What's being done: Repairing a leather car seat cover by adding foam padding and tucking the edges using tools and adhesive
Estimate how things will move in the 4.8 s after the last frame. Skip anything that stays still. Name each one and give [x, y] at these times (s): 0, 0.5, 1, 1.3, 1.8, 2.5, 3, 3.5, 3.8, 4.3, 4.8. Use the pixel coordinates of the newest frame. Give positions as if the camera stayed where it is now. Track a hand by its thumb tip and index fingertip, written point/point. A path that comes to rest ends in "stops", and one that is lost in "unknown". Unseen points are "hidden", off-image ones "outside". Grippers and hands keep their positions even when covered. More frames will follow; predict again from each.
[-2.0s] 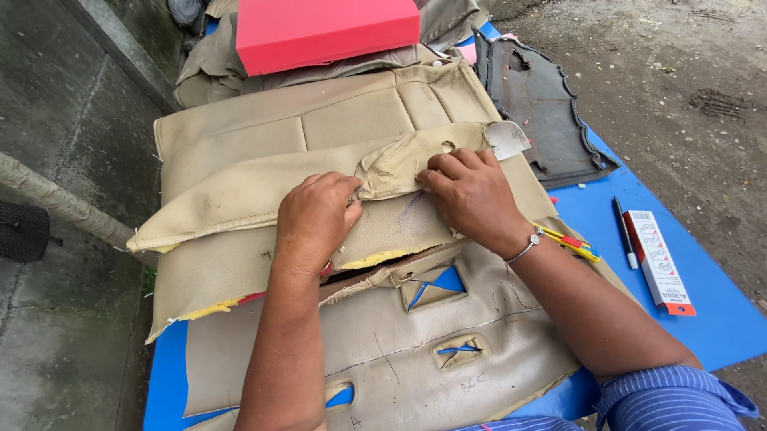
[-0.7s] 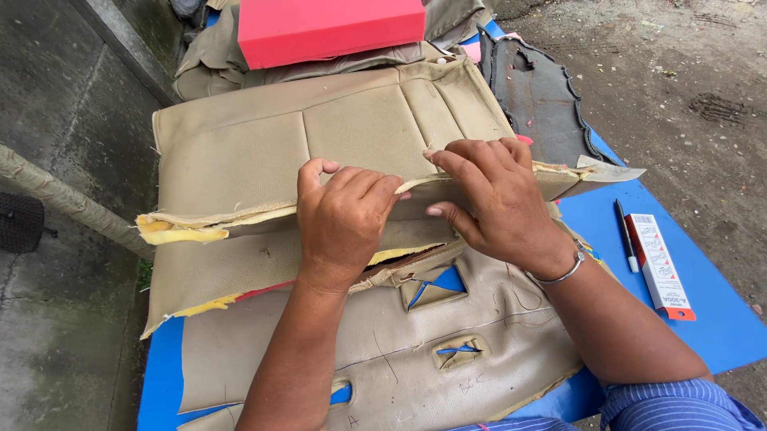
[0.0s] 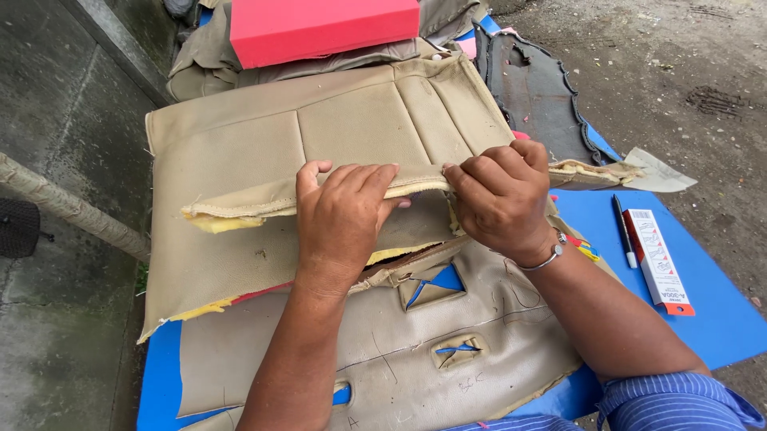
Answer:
long narrow beige leather strip: [413, 182] [385, 185] [358, 275] [354, 343] [370, 365] [353, 307] [362, 311] [356, 311] [356, 307] [350, 326] [383, 270]
large beige stitched seat cover panel: [332, 148] [332, 148] [332, 148] [332, 148] [332, 148] [332, 148] [332, 148] [332, 148] [332, 148] [345, 150] [337, 174]
left hand: [396, 191]/[396, 172] [355, 200]/[368, 180] [296, 268]/[303, 241] [302, 371]/[311, 353] [310, 392]/[306, 325] [296, 339]/[299, 336] [297, 359]/[318, 333] [291, 351]/[317, 325] [307, 366]/[316, 325] [331, 183]/[334, 192] [391, 318]/[378, 267]
right hand: [452, 171]/[449, 175] [426, 190]/[416, 183] [432, 251]/[418, 218] [429, 357]/[410, 342] [450, 353]/[435, 303] [442, 303]/[413, 288] [435, 307]/[414, 293] [437, 301]/[408, 285] [422, 300]/[394, 284] [430, 300]/[392, 280] [429, 234]/[410, 221]

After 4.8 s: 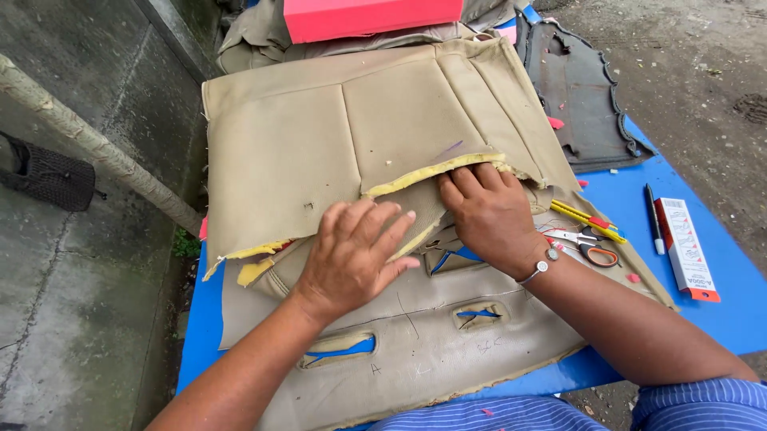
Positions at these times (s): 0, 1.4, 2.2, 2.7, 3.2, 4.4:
long narrow beige leather strip: [413, 221] [390, 222] [413, 233] [426, 227] [424, 231] [346, 249]
large beige stitched seat cover panel: [378, 132] [382, 130] [385, 138] [383, 139] [383, 141] [360, 136]
left hand: [418, 263]/[410, 216] [317, 251]/[337, 226] [401, 243]/[401, 202] [390, 250]/[415, 209] [401, 261]/[402, 213] [338, 264]/[321, 217]
right hand: [458, 194]/[441, 180] [504, 188]/[494, 185] [457, 243]/[445, 205] [482, 227]/[460, 217] [530, 232]/[513, 172] [339, 270]/[321, 211]

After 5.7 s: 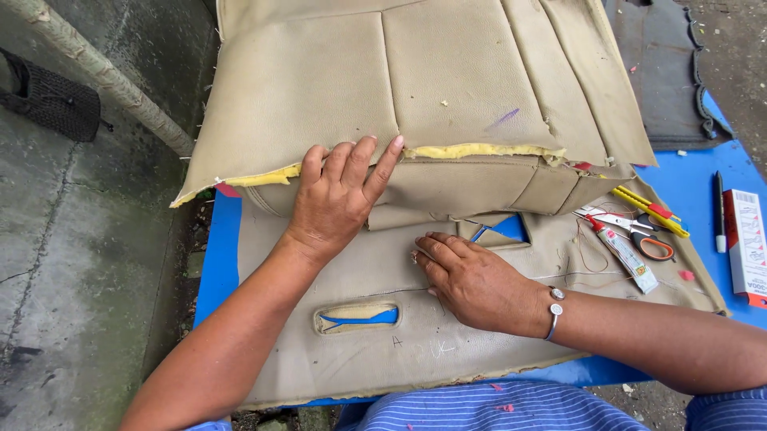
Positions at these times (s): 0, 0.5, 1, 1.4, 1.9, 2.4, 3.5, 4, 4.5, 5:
long narrow beige leather strip: [429, 187] [450, 149] [450, 155] [447, 167] [465, 208] [457, 208] [474, 198] [477, 207] [485, 194] [498, 202]
large beige stitched seat cover panel: [413, 74] [429, 51] [430, 53] [425, 60] [435, 79] [441, 85] [443, 75] [445, 74] stops
left hand: [364, 168]/[400, 142] [358, 157]/[412, 89] [368, 155]/[412, 93] [379, 156]/[417, 113] [400, 179]/[421, 149] [423, 235]/[418, 177] [468, 194]/[468, 160] [471, 199]/[459, 163] [477, 179]/[469, 159] [497, 179]/[499, 164]
right hand: [432, 290]/[418, 258] [412, 253]/[401, 203] [438, 206]/[426, 194] [433, 232]/[423, 212] [445, 303]/[431, 261] [519, 201]/[535, 189] [518, 183]/[526, 176] [523, 195]/[529, 194] [524, 170]/[537, 168] [521, 183]/[533, 171]

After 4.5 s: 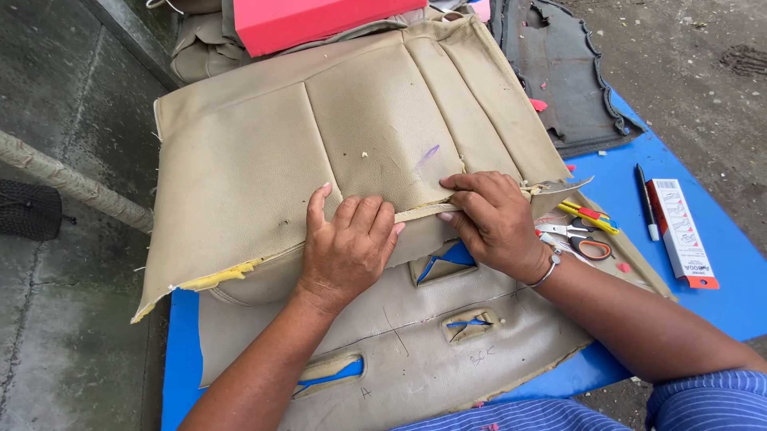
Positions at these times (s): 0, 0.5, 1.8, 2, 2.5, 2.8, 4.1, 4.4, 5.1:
long narrow beige leather strip: [410, 237] [426, 240] [433, 233] [430, 234] [418, 243] [378, 252] [369, 255] [373, 255] [383, 255]
left hand: [399, 225]/[388, 207] [421, 219]/[419, 206] [424, 218]/[418, 208] [418, 218]/[418, 207] [408, 226]/[408, 213] [333, 275]/[320, 257] [321, 249]/[329, 229] [338, 250]/[351, 235] [341, 240]/[346, 228]
right hand: [440, 208]/[451, 204] [443, 218]/[452, 206] [560, 185]/[553, 183] [547, 164]/[546, 160] [420, 221]/[429, 211] [422, 220]/[423, 212] [421, 212]/[425, 214] [416, 213]/[421, 214] [419, 212]/[427, 208]

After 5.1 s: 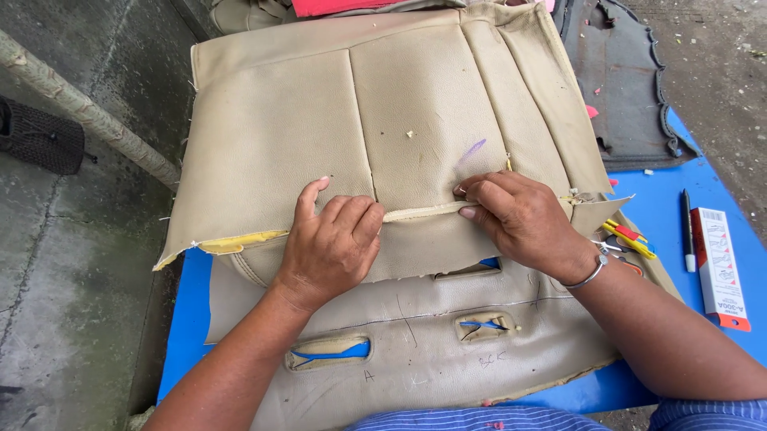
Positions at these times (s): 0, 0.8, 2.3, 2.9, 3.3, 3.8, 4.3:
long narrow beige leather strip: [413, 244] [452, 230] [454, 228] [434, 238] [390, 244] stops
left hand: [372, 222]/[380, 210] [447, 212]/[458, 194] [445, 211]/[457, 195] [443, 213]/[443, 191] [355, 253]/[345, 233] [304, 265]/[301, 258] [301, 235]/[294, 226]
right hand: [458, 206]/[467, 203] [481, 214]/[489, 198] [534, 207]/[545, 186] [445, 214]/[437, 170] [445, 212]/[429, 173] [444, 211]/[428, 171] [443, 206]/[431, 171]

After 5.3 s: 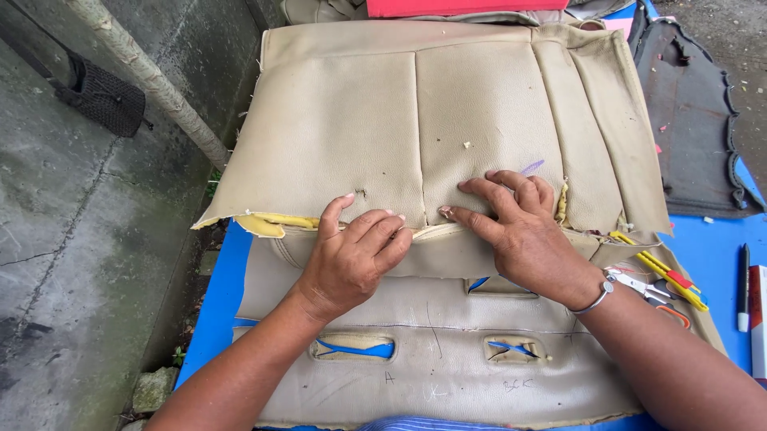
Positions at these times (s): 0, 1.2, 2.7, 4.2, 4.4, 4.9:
long narrow beige leather strip: [437, 254] [400, 250] [441, 264] [479, 250] stops
large beige stitched seat cover panel: [446, 129] [436, 129] [448, 127] [466, 126] stops
left hand: [396, 237]/[408, 235] [284, 248]/[310, 248] [450, 246]/[460, 202] [470, 238]/[485, 210] stops
right hand: [491, 219]/[450, 211] [462, 234]/[410, 223] [469, 241]/[437, 230] [521, 247]/[533, 237] [523, 244]/[533, 227] [532, 240]/[529, 239]

